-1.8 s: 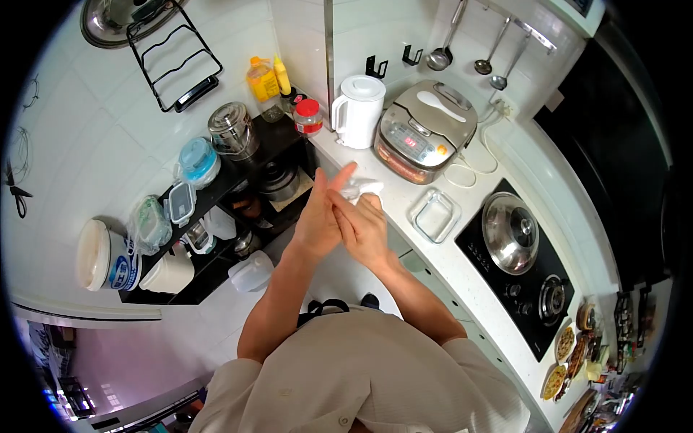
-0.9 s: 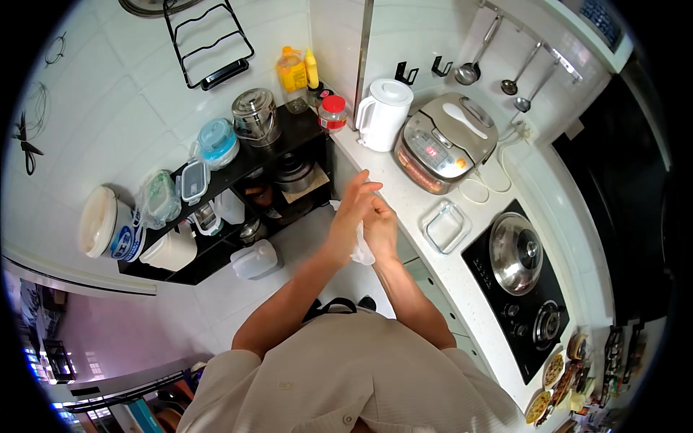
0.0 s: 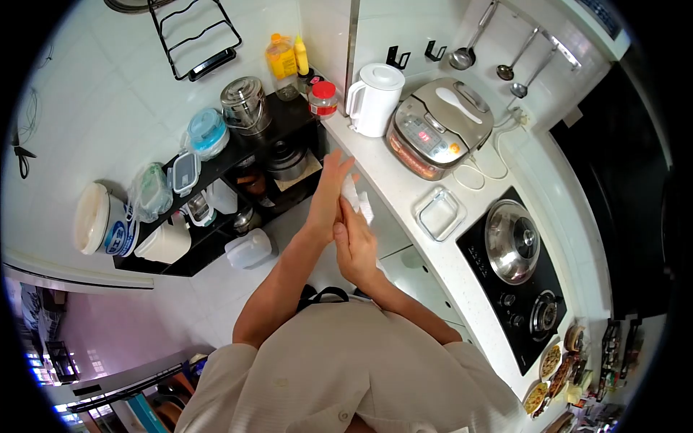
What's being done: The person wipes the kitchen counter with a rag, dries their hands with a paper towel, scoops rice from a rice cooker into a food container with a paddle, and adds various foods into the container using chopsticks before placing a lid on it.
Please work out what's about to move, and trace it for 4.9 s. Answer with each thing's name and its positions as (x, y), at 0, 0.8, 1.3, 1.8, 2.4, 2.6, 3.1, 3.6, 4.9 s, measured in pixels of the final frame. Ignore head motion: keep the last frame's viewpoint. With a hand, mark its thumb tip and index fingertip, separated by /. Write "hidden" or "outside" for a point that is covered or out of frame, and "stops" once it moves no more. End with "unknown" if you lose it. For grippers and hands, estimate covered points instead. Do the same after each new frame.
white paper towel: (356, 198) (355, 172) (354, 156) (338, 209) (224, 183) (203, 190) (309, 186) (399, 259) (465, 265)
left hand: (329, 158)/(339, 153) (346, 164)/(349, 144) (356, 176)/(379, 167) (335, 204)/(349, 204) (199, 169)/(206, 165) (187, 172)/(191, 167) (291, 171)/(300, 167) (405, 245)/(407, 249) (421, 144)/(427, 130)
right hand: (340, 222)/(347, 196) (355, 193)/(347, 182) (367, 182)/(363, 156) (342, 194)/(343, 203) (228, 210)/(216, 196) (235, 210)/(231, 201) (312, 199)/(318, 191) (407, 261)/(418, 244) (472, 113)/(473, 107)

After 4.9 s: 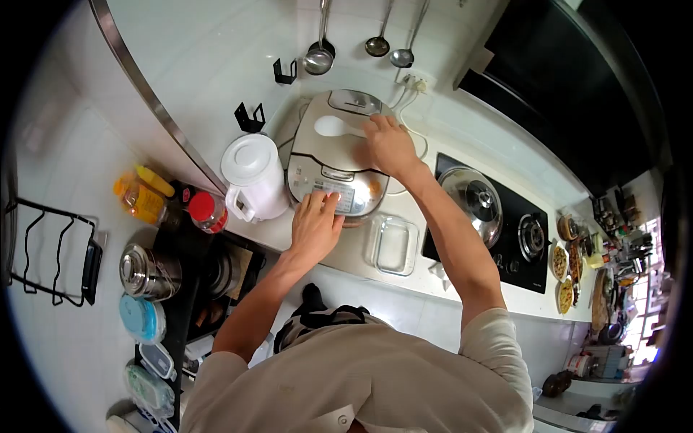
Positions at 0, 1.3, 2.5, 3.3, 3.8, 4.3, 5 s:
white rice paddle: (341, 128) (412, 31) (350, 154) (348, 160) (333, 155) (340, 157) (338, 147)
left hand: (341, 219)/(338, 198) (339, 207)/(338, 190) (314, 153)/(309, 142) (315, 156)/(312, 148) (317, 156)/(313, 150) (317, 154)/(313, 154) (312, 160)/(308, 153)
right hand: (374, 139)/(371, 128) (408, 44)/(412, 46) (362, 149)/(362, 148) (354, 152)/(362, 157) (354, 145)/(356, 148) (350, 151)/(355, 149) (358, 139)/(357, 139)

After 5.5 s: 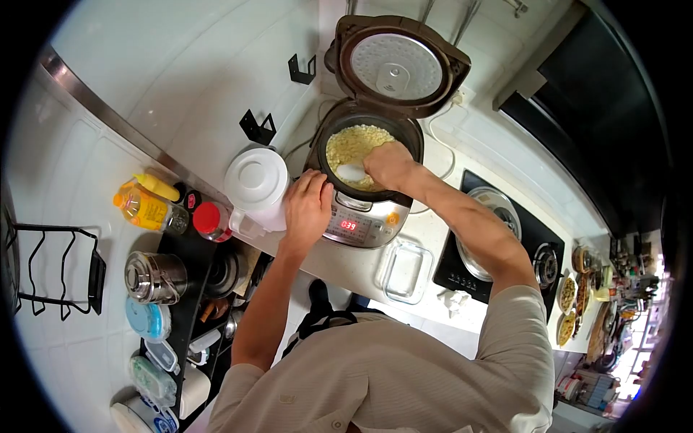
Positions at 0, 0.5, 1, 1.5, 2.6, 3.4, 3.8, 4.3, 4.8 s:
white rice paddle: (354, 172) (351, 174) (365, 171) (361, 164) (389, 172) (372, 156) (366, 169) (369, 184) (370, 174)
left hand: (328, 185)/(323, 176) (327, 186)/(322, 177) (328, 187)/(323, 177) (336, 185)/(332, 175) (341, 186)/(334, 182) (335, 184)/(330, 175) (337, 201)/(334, 190) (332, 228)/(331, 217) (341, 236)/(342, 225)
right hand: (373, 171)/(375, 172) (368, 177)/(373, 178) (382, 173)/(387, 172) (384, 169)/(388, 171) (403, 167)/(403, 166) (393, 156)/(396, 155) (394, 172)/(395, 174) (390, 180)/(391, 180) (397, 174)/(396, 175)

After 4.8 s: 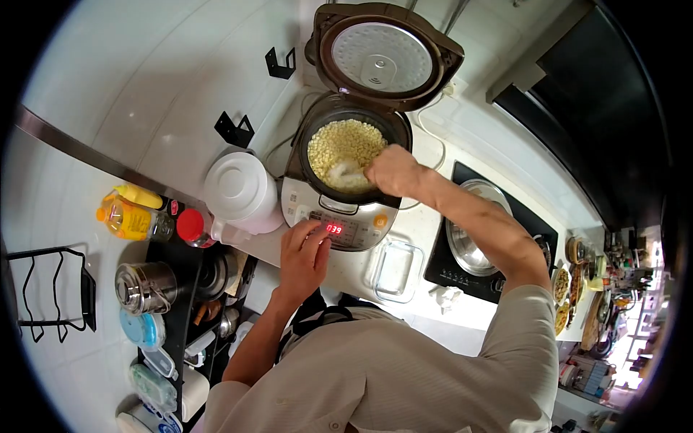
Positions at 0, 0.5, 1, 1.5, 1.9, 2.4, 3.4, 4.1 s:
white rice paddle: (355, 173) (367, 166) (373, 153) (367, 162) (368, 165) (366, 161) (365, 163) (358, 163)
left hand: (326, 243)/(327, 232) (327, 245)/(329, 235) (330, 214)/(325, 200) (330, 186)/(318, 180) (328, 188)/(318, 180) (318, 213)/(315, 200) (321, 267)/(322, 255) (325, 270)/(326, 259)
right hand: (384, 173)/(383, 174) (392, 160)/(393, 163) (396, 156)/(398, 158) (373, 162)/(379, 160) (377, 171)/(383, 169) (386, 162)/(394, 160) (392, 163)/(396, 165) (382, 164)/(386, 165)

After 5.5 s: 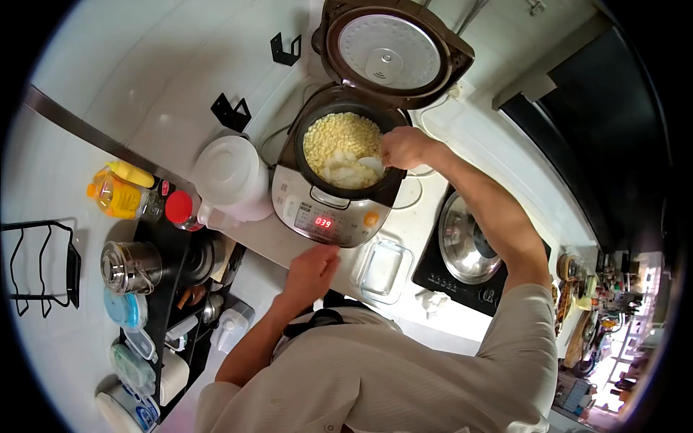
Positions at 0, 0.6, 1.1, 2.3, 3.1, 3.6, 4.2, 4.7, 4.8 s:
white rice paddle: (374, 163) (359, 169) (362, 167) (376, 158) (369, 139) (368, 162) (362, 158) (377, 159) (363, 151)
clear glass food container: (384, 271) (385, 270) (397, 283) (309, 217) (330, 144) (334, 149) (336, 163) (284, 229) (278, 241)
left hand: (340, 264)/(338, 258) (367, 282)/(359, 274) (375, 281)/(372, 271) (294, 241)/(272, 212) (321, 163)/(300, 143) (320, 173)/(313, 152) (317, 187)/(310, 162) (264, 258)/(257, 223) (260, 272)/(252, 236)
right hand: (389, 163)/(393, 159) (363, 170)/(367, 166) (366, 167)/(374, 170) (383, 156)/(386, 166) (380, 147)/(383, 151) (401, 181)/(407, 177) (401, 180)/(406, 175) (405, 157)/(405, 158) (391, 154)/(390, 156)

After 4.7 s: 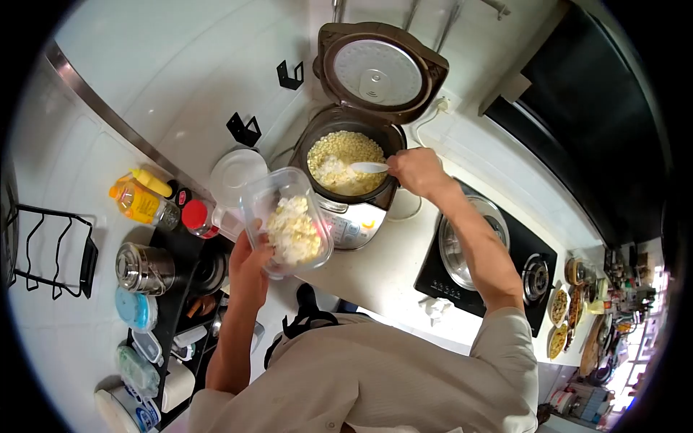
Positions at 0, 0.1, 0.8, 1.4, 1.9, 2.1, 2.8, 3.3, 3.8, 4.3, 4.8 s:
white rice paddle: (371, 167) (360, 162) (351, 167) (358, 173) (350, 177) (350, 172) (375, 137) (351, 130) (355, 175) (353, 192) (361, 167)
clear glass food container: (286, 222) (280, 234) (283, 248) (288, 248) (286, 237) (289, 233) (304, 182) (337, 159) (340, 170) (340, 184) (341, 197)
left hand: (269, 251)/(264, 222) (264, 264)/(259, 234) (267, 277)/(262, 246) (273, 277)/(265, 248) (272, 267)/(262, 241) (277, 263)/(266, 238) (298, 202)/(288, 184) (328, 176)/(322, 161) (331, 188)/(329, 169) (326, 202)/(327, 182) (324, 218)/(323, 193)
right hand: (395, 164)/(396, 165) (384, 162)/(384, 165) (375, 163)/(376, 166) (368, 174)/(367, 169) (361, 182)/(364, 181) (363, 176)/(367, 179) (386, 140)/(389, 146) (384, 144)/(388, 142) (400, 198)/(388, 172) (399, 206)/(387, 184) (404, 193)/(397, 175)

